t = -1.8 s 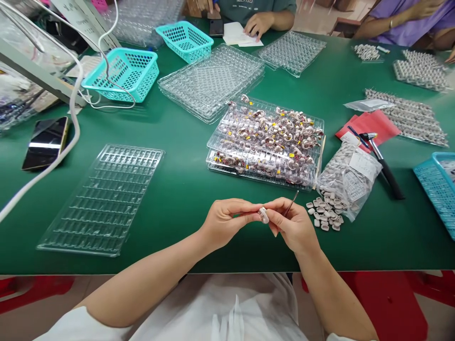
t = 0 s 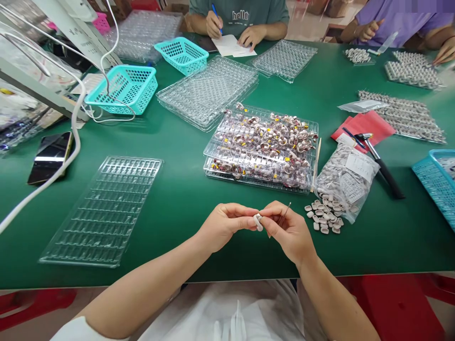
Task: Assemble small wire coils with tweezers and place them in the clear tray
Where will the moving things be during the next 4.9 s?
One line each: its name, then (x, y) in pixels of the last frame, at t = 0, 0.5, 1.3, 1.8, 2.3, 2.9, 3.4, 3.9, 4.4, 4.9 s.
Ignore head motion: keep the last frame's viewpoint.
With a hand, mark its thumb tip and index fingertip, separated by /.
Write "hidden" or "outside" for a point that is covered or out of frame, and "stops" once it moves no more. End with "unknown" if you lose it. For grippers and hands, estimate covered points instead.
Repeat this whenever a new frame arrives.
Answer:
small white curved wired component: (258, 223) (255, 214) (258, 222) (259, 222) (258, 220) (256, 225) (255, 238) (257, 237) (253, 237) (252, 235)
metal tweezers: (284, 213) (271, 229) (272, 251) (272, 249) (268, 246) (275, 239) (284, 237) (286, 236) (284, 255) (279, 259)
left hand: (258, 223)/(257, 215) (254, 214)/(254, 209) (256, 223)/(260, 216) (257, 223)/(260, 216) (256, 222)/(259, 215) (255, 225)/(256, 220) (254, 237)/(254, 218) (255, 237)/(252, 219) (254, 236)/(252, 223) (255, 233)/(254, 221)
right hand: (264, 221)/(261, 218) (262, 225)/(256, 211) (260, 226)/(258, 217) (261, 226)/(258, 217) (259, 223)/(256, 212) (261, 229)/(255, 219) (261, 241)/(253, 226) stops

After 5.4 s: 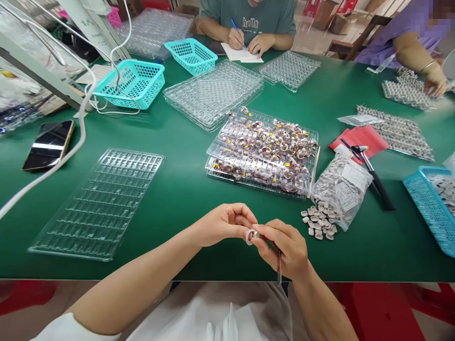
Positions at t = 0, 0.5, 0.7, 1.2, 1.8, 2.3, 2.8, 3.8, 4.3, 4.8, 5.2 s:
small white curved wired component: (251, 236) (246, 240) (241, 246) (250, 243) (261, 237) (257, 245) (256, 244) (254, 215) (253, 220) (254, 223) (251, 229)
metal tweezers: (279, 262) (277, 261) (265, 254) (263, 247) (277, 241) (285, 253) (284, 260) (260, 233) (260, 236) (261, 235) (256, 252)
left hand: (254, 234)/(253, 224) (251, 237)/(253, 224) (246, 244)/(253, 227) (254, 238)/(255, 223) (262, 255)/(270, 212) (262, 264)/(271, 221) (265, 263)/(275, 226) (254, 215)/(253, 216) (257, 218)/(249, 221) (255, 222)/(257, 207) (258, 237)/(265, 218)
right hand: (258, 240)/(254, 229) (255, 242)/(250, 232) (249, 245)/(242, 237) (250, 241)/(243, 238) (258, 232)/(252, 227) (257, 237)/(254, 241) (257, 240)/(253, 239) (261, 219)/(255, 205) (257, 223)/(253, 207) (257, 224)/(253, 217) (254, 232)/(252, 229)

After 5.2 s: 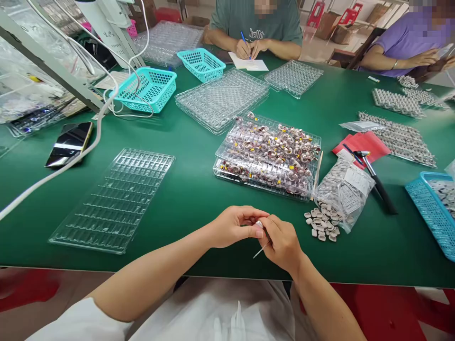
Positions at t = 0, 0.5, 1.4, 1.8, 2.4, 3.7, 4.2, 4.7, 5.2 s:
small white curved wired component: (259, 224) (259, 229) (259, 220) (157, 159) (161, 162) (165, 160) stops
small white curved wired component: hidden hidden hidden hidden hidden (276, 197) (254, 220) (255, 213) (251, 205)
metal tweezers: (262, 249) (263, 258) (272, 244) (265, 247) (264, 243) (293, 200) (280, 215) (278, 213) (293, 215)
left hand: (264, 234)/(270, 217) (264, 238)/(269, 222) (256, 229)/(250, 222) (174, 160)/(171, 162) (155, 164)/(165, 162) (255, 207)/(259, 196) (257, 217)/(257, 215) (258, 216)/(259, 212) (252, 205)/(257, 202)
right hand: (260, 230)/(258, 227) (259, 233)/(257, 228) (262, 229)/(261, 210) (258, 233)/(253, 220) (258, 229)/(253, 223) (283, 199)/(282, 196) (256, 216)/(256, 214) (258, 217)/(258, 211) (270, 211)/(266, 205)

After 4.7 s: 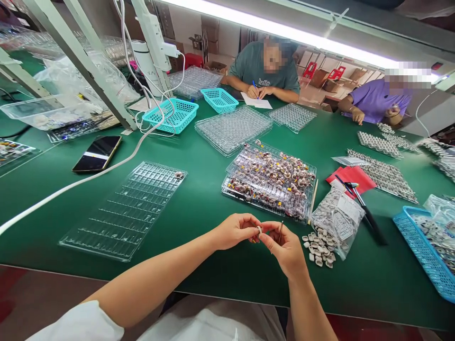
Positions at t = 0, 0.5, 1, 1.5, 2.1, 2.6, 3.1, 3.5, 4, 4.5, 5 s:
metal tweezers: (280, 232) (293, 234) (278, 234) (282, 233) (271, 235) (276, 231) (273, 237) (274, 233) (275, 234) (272, 235) (263, 231)
left hand: (262, 234)/(263, 230) (258, 222)/(262, 220) (259, 225)/(264, 221) (261, 226)/(262, 222) (261, 227)/(262, 223) (256, 229)/(260, 226) (259, 231)/(261, 230) (262, 229)/(261, 228) (264, 231)/(257, 230) (257, 234)/(254, 232) (256, 235)/(254, 231)
right hand: (262, 235)/(262, 229) (273, 229)/(269, 224) (263, 235)/(263, 227) (265, 232)/(263, 231) (267, 233)/(261, 228) (263, 232)/(261, 235) (266, 236)/(261, 235) (264, 234)/(261, 235) (261, 236)/(257, 232) (258, 237)/(255, 234) (257, 236)/(257, 240)

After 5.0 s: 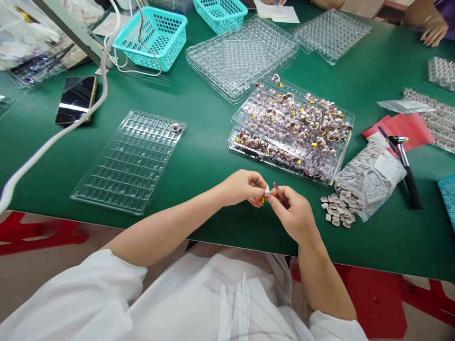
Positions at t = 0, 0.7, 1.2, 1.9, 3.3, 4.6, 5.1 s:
small white curved wired component: (266, 192) (274, 190) (273, 190) (273, 186) (267, 187) (268, 188) (269, 190)
metal tweezers: (277, 192) (288, 185) (287, 187) (290, 196) (267, 203) (300, 207) (297, 205)
right hand: (270, 197)/(270, 201) (277, 191)/(275, 193) (276, 192)/(273, 195) (280, 196)/(273, 197) (278, 197)/(267, 192) (281, 196)/(277, 193) (282, 197)/(277, 190)

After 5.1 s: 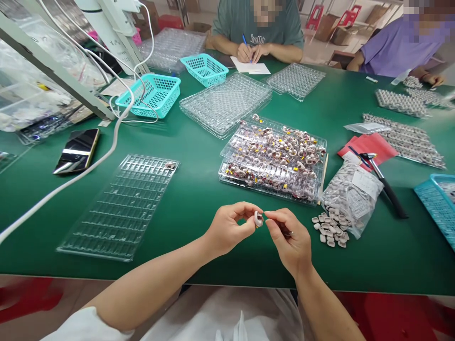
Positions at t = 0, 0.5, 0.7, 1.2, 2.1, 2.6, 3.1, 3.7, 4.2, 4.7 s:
small white curved wired component: (258, 219) (260, 219) (261, 221) (266, 224) (266, 226) (267, 227) (265, 221) (259, 210) stops
metal tweezers: (286, 231) (280, 223) (278, 224) (284, 220) (285, 223) (287, 220) (284, 219) (281, 214) (281, 209) (283, 214)
left hand: (259, 220)/(262, 217) (261, 219)/(265, 216) (264, 222)/(267, 215) (265, 225)/(273, 215) (266, 226)/(273, 219) (266, 227)/(272, 221) (267, 220)/(270, 214) (261, 210)/(262, 205) stops
right hand: (271, 224)/(265, 218) (267, 223)/(265, 216) (264, 224)/(263, 219) (270, 222)/(270, 224) (269, 224)/(271, 226) (269, 225)/(273, 228) (269, 222)/(268, 221) (267, 219)/(263, 219) (266, 219)/(265, 222) (266, 217)/(264, 218)

